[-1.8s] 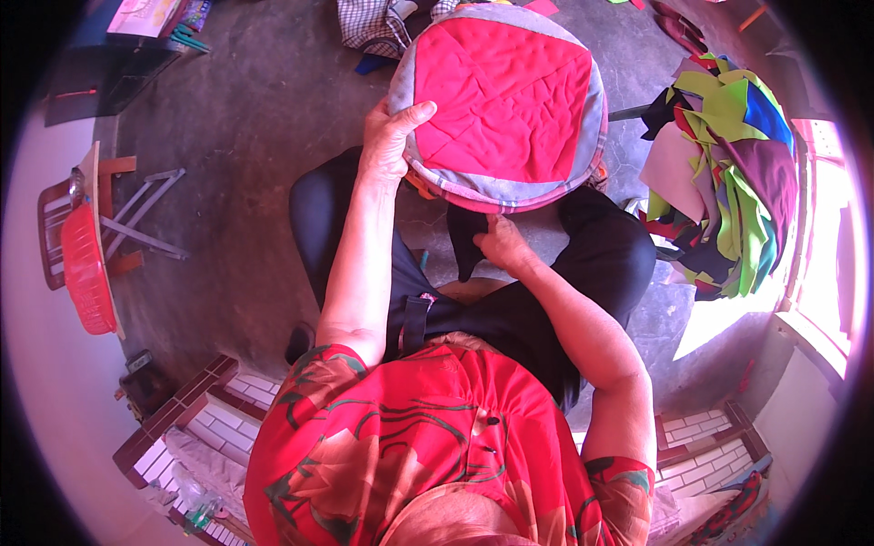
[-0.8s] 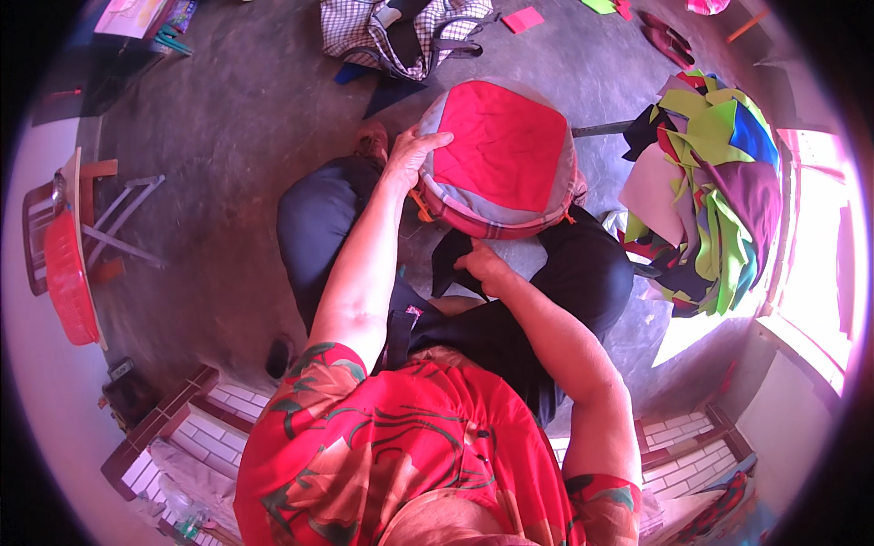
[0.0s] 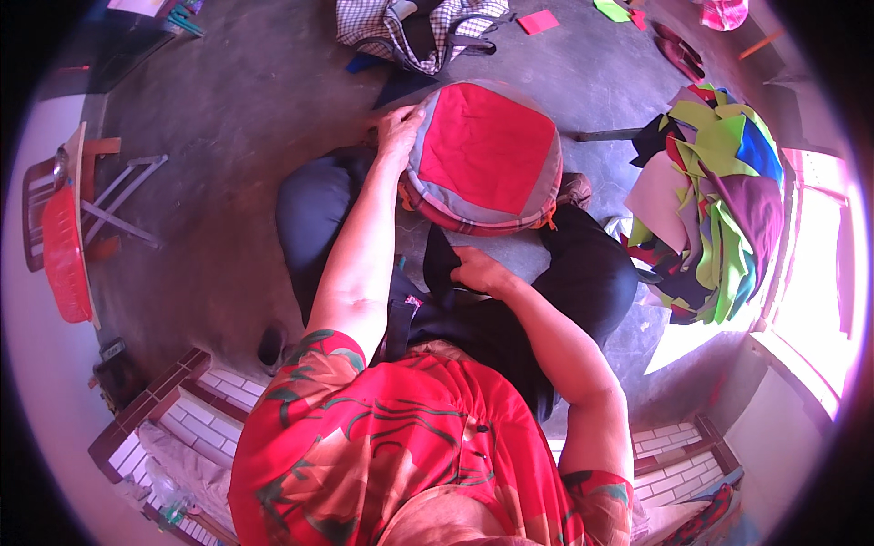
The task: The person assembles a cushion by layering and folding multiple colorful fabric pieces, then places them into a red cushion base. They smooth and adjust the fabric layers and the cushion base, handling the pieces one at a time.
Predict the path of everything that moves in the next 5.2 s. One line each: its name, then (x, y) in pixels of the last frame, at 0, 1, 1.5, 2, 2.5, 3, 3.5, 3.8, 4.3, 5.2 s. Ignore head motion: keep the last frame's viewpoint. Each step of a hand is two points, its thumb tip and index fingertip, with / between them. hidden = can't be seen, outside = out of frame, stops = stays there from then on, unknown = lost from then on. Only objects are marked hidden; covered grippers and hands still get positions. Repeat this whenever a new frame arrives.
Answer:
navy fabric piece: (440, 263) (440, 260) (440, 259) (443, 266) (442, 274) (444, 284) (441, 274) (445, 273) (452, 270) (451, 267)
left hand: (423, 111)/(422, 107) (461, 101)/(446, 88) (491, 127)/(479, 87) (510, 166)/(504, 124) (505, 218)/(509, 177) (455, 250)/(470, 205) (440, 218)/(430, 209) (434, 186)/(422, 196) (437, 191)/(425, 198) (424, 190)/(421, 196)
right hand: (453, 276)/(449, 258) (454, 273)/(449, 260) (454, 268)/(445, 249) (459, 268)/(445, 247) (454, 279)/(438, 258) (458, 293)/(445, 280) (462, 288)/(452, 279) (464, 289)/(454, 279) (465, 285)/(458, 273) (463, 281)/(456, 263)

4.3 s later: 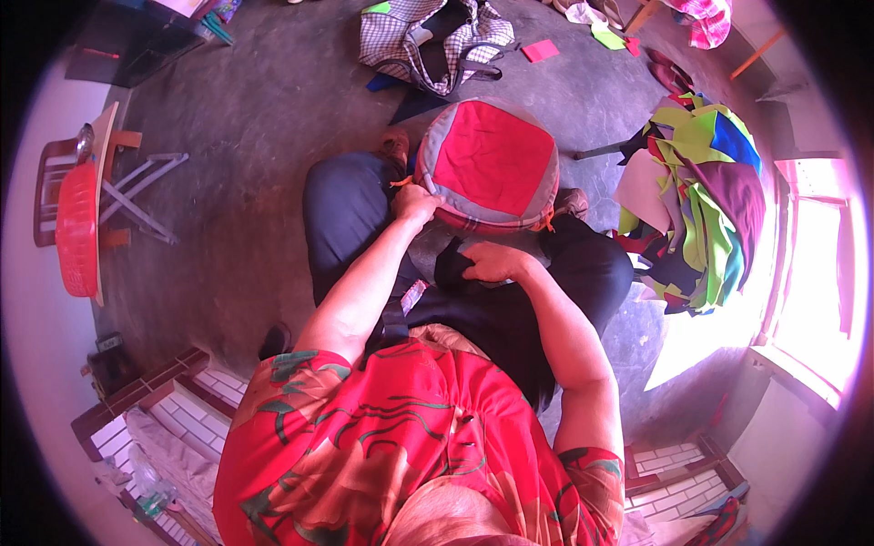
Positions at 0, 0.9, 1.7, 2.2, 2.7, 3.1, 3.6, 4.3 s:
red and gray round cushion: (488, 162) (485, 160) (485, 161) (486, 161) (488, 160) (485, 161) (487, 160) (468, 153)
navy fabric piece: (453, 265) (453, 263) (453, 264) (455, 267) (457, 266) (454, 270) (454, 259) (512, 173)
left hand: (441, 198)/(430, 205) (430, 196)/(427, 202) (424, 201)/(424, 209) (418, 207)/(416, 215) (414, 204)/(407, 197) (465, 219)/(476, 199) (456, 223)/(469, 209) (461, 215)/(459, 205)
right hand: (465, 278)/(459, 269) (463, 275)/(457, 261) (462, 271)/(458, 261) (465, 272)/(462, 262) (464, 272)/(461, 262) (466, 272)/(460, 263) (458, 259)/(454, 254) (559, 167)/(533, 156)

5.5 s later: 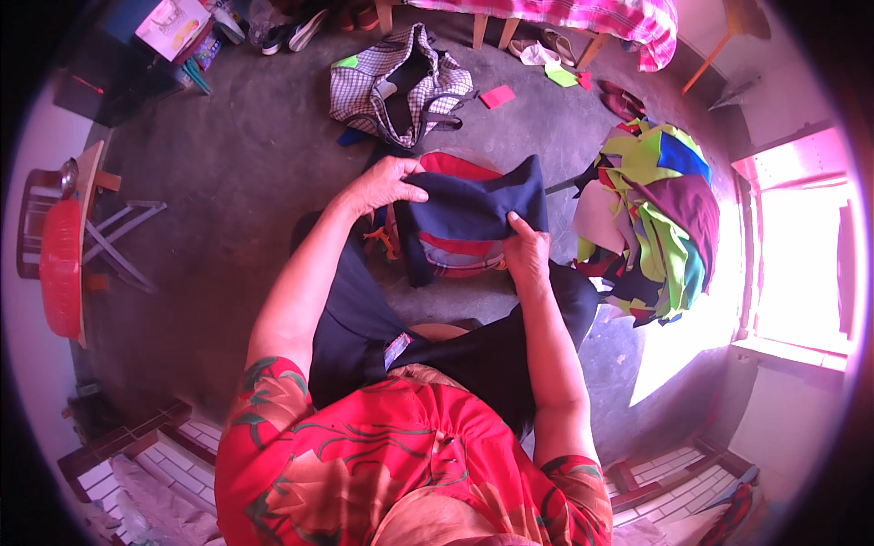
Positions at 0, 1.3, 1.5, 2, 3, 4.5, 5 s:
navy fabric piece: (467, 207) (457, 155) (457, 147) (472, 152) (475, 157) (411, 161) (411, 161)
maroon fabric piece: (690, 206) (690, 206) (690, 206) (690, 206) (690, 206) (601, 176) (473, 184)
left hand: (428, 197)/(432, 185) (425, 179)/(433, 155) (425, 195)/(435, 176) (419, 202)/(428, 183) (413, 194)/(416, 171) (438, 217)/(437, 204) (439, 202)/(414, 173)
right hand: (513, 213)/(519, 193) (519, 197)/(540, 197) (532, 193)/(563, 198) (479, 221)/(485, 183) (484, 217)/(491, 184) (649, 189)/(644, 175) (530, 184)/(531, 177)

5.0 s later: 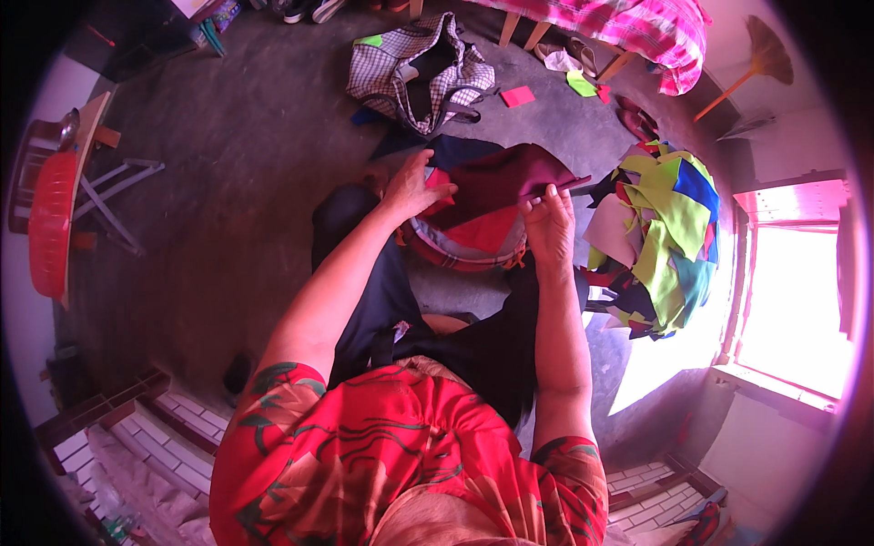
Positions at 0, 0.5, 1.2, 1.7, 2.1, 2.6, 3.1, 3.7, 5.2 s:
maroon fabric piece: (500, 180) (514, 177) (497, 169) (487, 178) (472, 183) (471, 184) (472, 186) (474, 188) (487, 193)
left hand: (460, 192)/(437, 160) (468, 213)/(465, 192) (419, 158)/(422, 152) (425, 186)/(428, 183) (419, 202)/(421, 202) (414, 195)/(418, 186) (417, 195)/(419, 181) (416, 191)/(417, 176) (465, 191)/(479, 161)
right hand: (556, 189)/(558, 182) (550, 188)/(545, 173) (579, 180)/(573, 178) (547, 206)/(554, 201) (520, 216)/(525, 188) (511, 225)/(515, 199) (505, 233)/(513, 214) (502, 233)/(513, 220) (486, 228)/(497, 221)

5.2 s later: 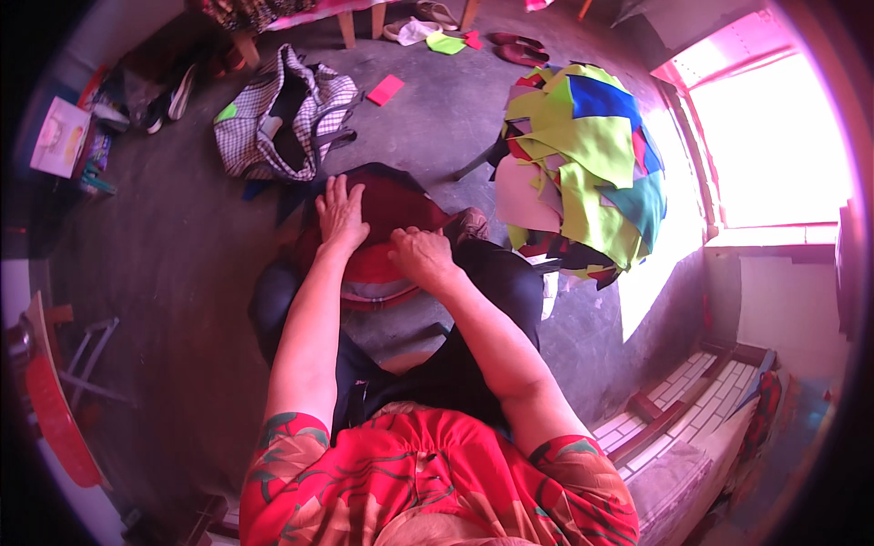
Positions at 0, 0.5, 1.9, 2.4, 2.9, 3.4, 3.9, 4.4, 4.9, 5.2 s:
maroon fabric piece: (386, 209) (376, 205) (358, 214) stops
dark green fabric piece: (638, 203) (638, 203) (640, 192) (640, 193) (660, 208) (477, 224) (439, 194) (415, 229) (414, 246) (414, 246)
left hand: (360, 224)/(358, 188) (354, 212)/(338, 176) (337, 268)/(333, 253) (338, 268)/(334, 253) (340, 268)/(337, 252) (342, 262)/(340, 246) (336, 263)/(334, 248) (336, 265)/(333, 249) stops
right hand: (393, 255)/(401, 241) (386, 244)/(388, 223) (614, 214)/(637, 187) (615, 207)/(633, 189) (673, 226)/(671, 213) (534, 204)/(518, 195) (425, 229)/(427, 216) (406, 287)/(397, 256) (466, 258)/(470, 224) (609, 195)/(630, 170)

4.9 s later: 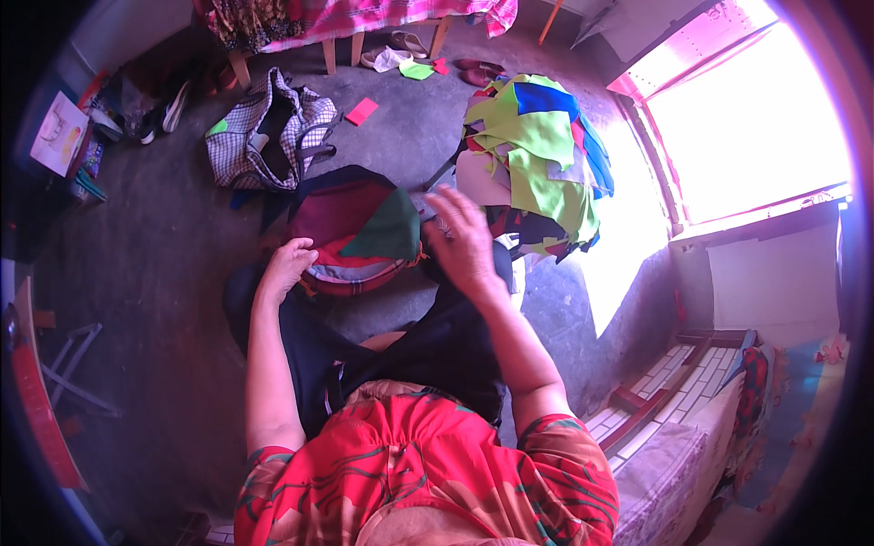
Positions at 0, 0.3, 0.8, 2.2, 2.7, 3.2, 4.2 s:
lime green fabric triangle: (544, 136) (544, 136) (548, 127) (338, 264) stops
left hand: (316, 252)/(312, 242) (320, 253)/(315, 242) (320, 250)/(316, 239) (266, 225)/(265, 222) (275, 225)/(273, 221) (274, 228)/(273, 225) (285, 231)/(284, 228)
right hand: (434, 227)/(436, 196) (555, 174)/(570, 149) (568, 144)/(571, 138) (362, 239)/(357, 220) (348, 268)/(345, 237) (346, 257)/(342, 215) (533, 133)/(540, 114)

